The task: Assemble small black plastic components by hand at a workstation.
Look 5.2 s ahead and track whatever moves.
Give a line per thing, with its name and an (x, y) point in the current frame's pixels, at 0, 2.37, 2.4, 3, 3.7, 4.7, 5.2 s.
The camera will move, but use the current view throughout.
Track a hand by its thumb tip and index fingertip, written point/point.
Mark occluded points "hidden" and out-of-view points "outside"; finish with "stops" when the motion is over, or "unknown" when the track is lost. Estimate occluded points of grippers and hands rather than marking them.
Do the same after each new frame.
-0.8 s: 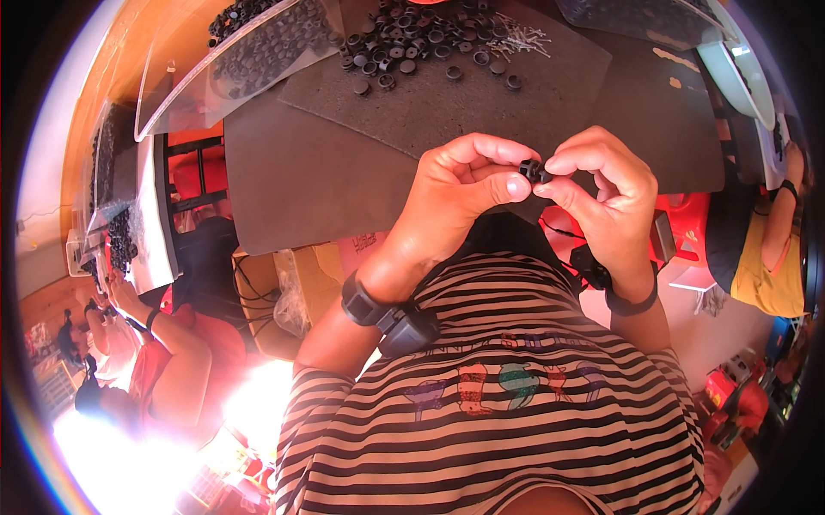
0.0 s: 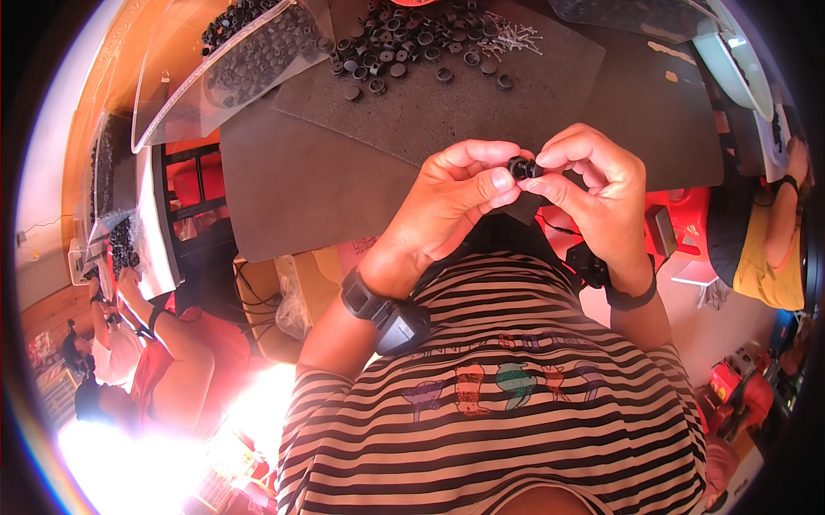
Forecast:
small black plastic wheel assembly: (522, 167) (527, 174) (526, 174) (517, 176) (510, 184) (513, 176) (514, 174)
left hand: (499, 174)/(508, 148) (530, 194)/(532, 159) (529, 193)/(531, 160) (520, 192)/(523, 160) (516, 202)/(515, 171) (506, 193)/(512, 158) (495, 173)/(506, 151)
right hand: (534, 179)/(543, 164) (541, 184)/(547, 162) (541, 185)/(547, 163) (528, 185)/(538, 163) (513, 193)/(530, 172) (520, 189)/(536, 176) (516, 184)/(531, 171)

